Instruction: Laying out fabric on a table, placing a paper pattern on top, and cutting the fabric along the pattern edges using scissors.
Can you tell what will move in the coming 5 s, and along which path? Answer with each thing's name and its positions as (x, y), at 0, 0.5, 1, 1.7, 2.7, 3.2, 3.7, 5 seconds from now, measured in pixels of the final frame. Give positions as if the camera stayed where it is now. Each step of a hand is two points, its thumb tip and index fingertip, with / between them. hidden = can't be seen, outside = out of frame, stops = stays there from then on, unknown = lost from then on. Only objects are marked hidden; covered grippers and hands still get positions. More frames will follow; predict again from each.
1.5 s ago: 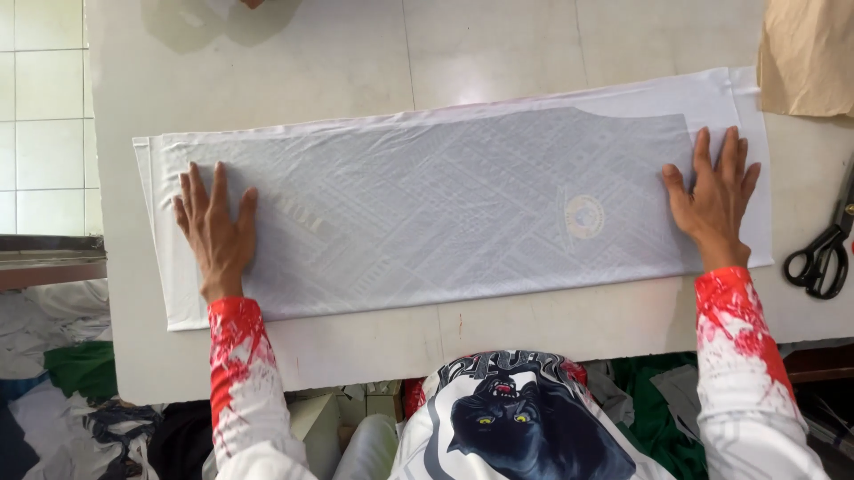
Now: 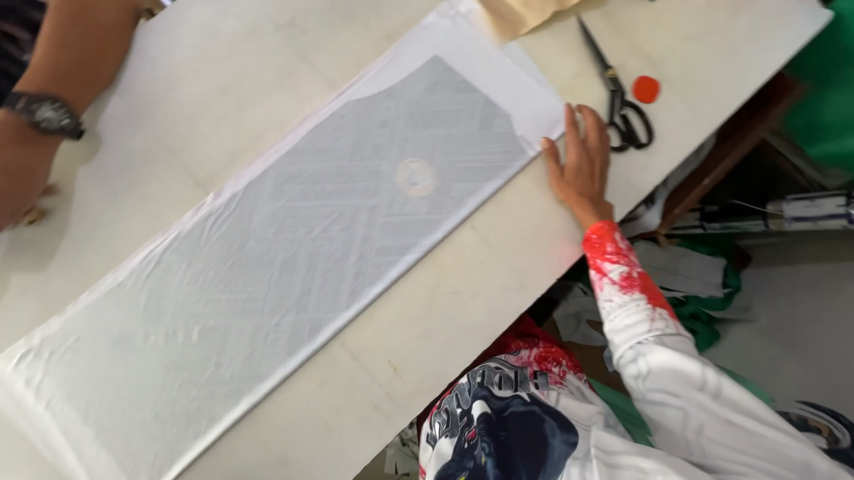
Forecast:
brown paper pattern: (527, 13) (527, 13) outside outside (340, 196) (364, 207) (368, 208) (390, 197)
right hand: (545, 140)/(568, 106) outside outside outside (508, 151)/(512, 147) (517, 153)/(523, 162) (522, 151)/(533, 160) (521, 155)/(528, 154)

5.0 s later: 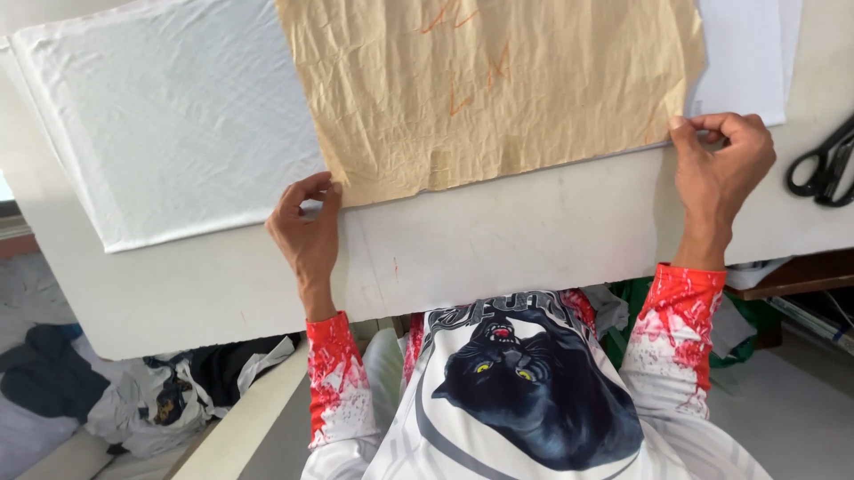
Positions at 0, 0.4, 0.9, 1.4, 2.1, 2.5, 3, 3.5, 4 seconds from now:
brown paper pattern: (487, 73) (476, 78) (460, 87) (464, 85) (496, 74) (490, 77) (473, 70) (471, 60) (476, 60)
left hand: (335, 187)/(332, 179) (335, 190)/(330, 180) (341, 186)/(336, 180) (332, 182)/(327, 176) (336, 184)/(333, 177) (337, 184)/(333, 178) (394, 116)/(393, 107) (694, 58)/(724, 44) (715, 58)/(712, 56)
right hand: (676, 123)/(684, 127) (686, 122)/(696, 126) (696, 115)/(699, 121) (662, 119)/(680, 125) (674, 127)/(686, 127) (675, 128)/(686, 126) (678, 106)/(692, 95) stops

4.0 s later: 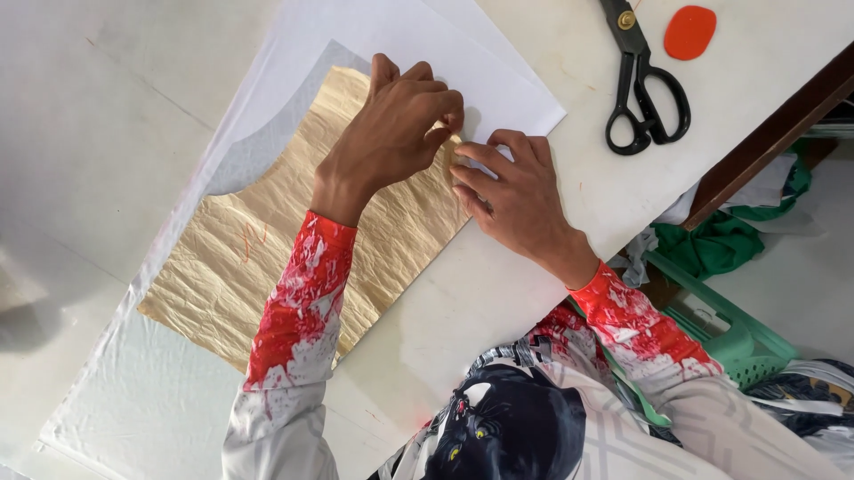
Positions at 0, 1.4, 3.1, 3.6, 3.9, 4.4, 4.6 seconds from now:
brown paper pattern: (304, 229) (306, 230) (309, 248) stops
dark metal ring bearing weight: hidden hidden outside outside (340, 218) (319, 263) (319, 263)
left hand: (451, 130)/(445, 135) (449, 196)/(443, 148) (300, 422)/(294, 429) (332, 439)/(329, 440) (331, 437)/(325, 441) stops
right hand: (460, 176)/(455, 169) (455, 185)/(452, 168) outside outside (342, 278)/(278, 215) (319, 327)/(266, 274) (319, 327)/(265, 274)

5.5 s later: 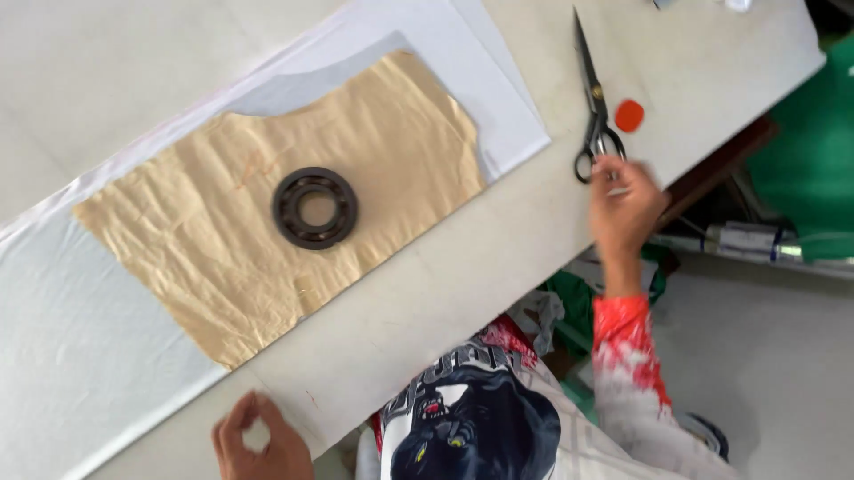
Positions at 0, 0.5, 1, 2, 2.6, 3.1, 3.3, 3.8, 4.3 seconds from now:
orange tailor's chalk: (628, 116) (628, 116) (609, 166) (482, 202) (520, 207) (550, 152) (536, 140) (494, 118) (497, 111)
left hand: (261, 392)/(255, 391) (471, 213)/(468, 208) (468, 208)/(468, 199) (460, 203)/(461, 197) (460, 205)/(460, 200) (468, 151)/(473, 144) (468, 147)/(474, 139) (471, 130)/(476, 120) (469, 134)/(473, 122)
right hand: (601, 165)/(597, 155) (658, 106)/(655, 90) (610, 159)/(601, 170) (472, 199)/(483, 210) (509, 198)/(526, 217) (552, 147)/(547, 146) (531, 141)/(531, 136) (517, 109)/(495, 110) (513, 100)/(511, 96)

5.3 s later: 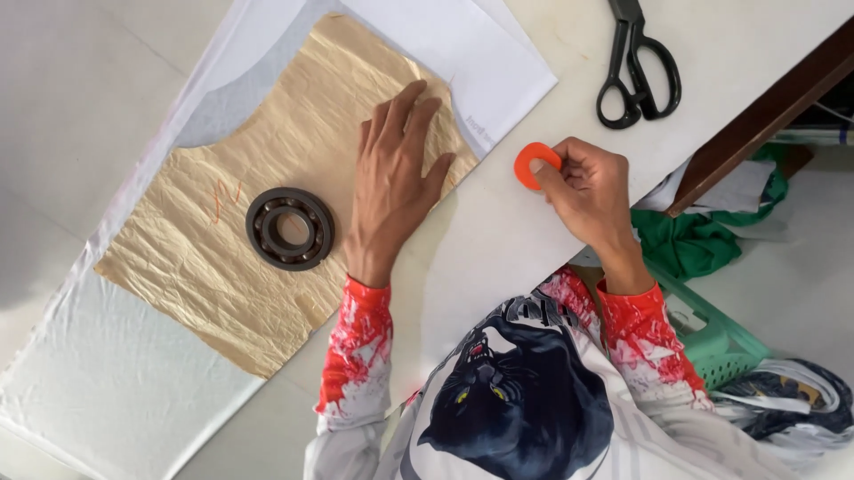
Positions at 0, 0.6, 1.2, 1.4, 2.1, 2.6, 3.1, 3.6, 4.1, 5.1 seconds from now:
brown paper pattern: (283, 207) (283, 207) (277, 209) (275, 209) (264, 214) (267, 212) (262, 214) (263, 215) (266, 216) (247, 257)
orange tailor's chalk: (536, 165) (477, 111) (467, 109) (462, 109) (472, 129) (470, 135) (479, 148) (477, 152) (568, 161) (566, 192)
left hand: (446, 152)/(436, 105) (429, 119)/(421, 120) (420, 114)/(418, 121) (425, 113)/(416, 121) (407, 150)/(411, 168) (418, 150)/(412, 153) (425, 177)/(418, 185) (430, 174)/(420, 186) (454, 160)/(422, 178) (385, 240)/(386, 236)
right hand: (536, 162)/(545, 183) (482, 106)/(480, 120) (457, 99)/(464, 128) (454, 99)/(487, 130) (458, 125)/(467, 159) (463, 126)/(480, 157) (471, 149)/(473, 181) (470, 149)/(476, 178) (559, 163)/(576, 203) (624, 92)/(646, 62)

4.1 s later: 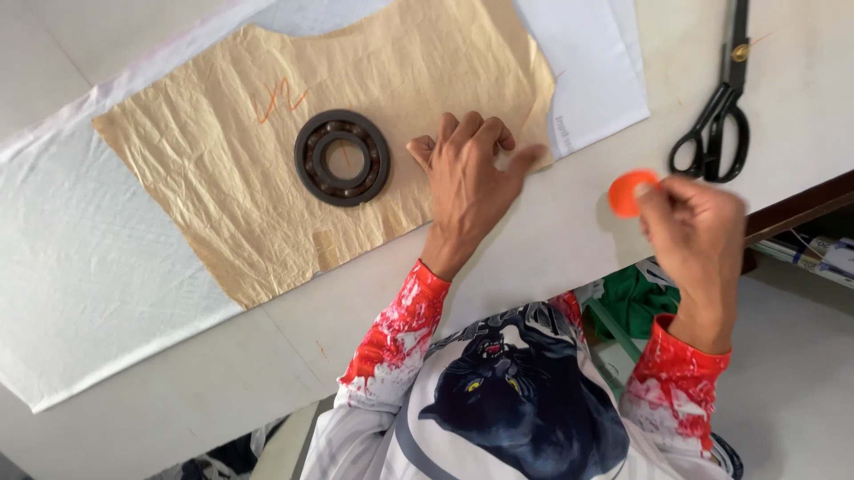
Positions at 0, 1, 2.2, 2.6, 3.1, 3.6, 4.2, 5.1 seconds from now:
brown paper pattern: (331, 137) (296, 173) (274, 146) stops
orange tailor's chalk: (634, 193) (608, 222) stops
black tailor's scissors: (733, 77) (741, 76) (563, 267) (560, 267) (561, 267) (559, 262) (552, 262) (524, 247)
left hand: (542, 152)/(502, 159) (460, 203)/(470, 199) (504, 175)/(495, 149) (507, 174)/(497, 147) (508, 172)/(499, 146) (508, 173)/(500, 146) (505, 170)/(498, 148) (502, 174)/(496, 151)
right hand: (636, 190)/(636, 232) (699, 150)/(732, 130) (566, 331)/(576, 287) (558, 326)/(570, 282) (559, 329)/(570, 284) (557, 323)/(569, 276) (543, 322)/(556, 277) (503, 306)/(531, 263)

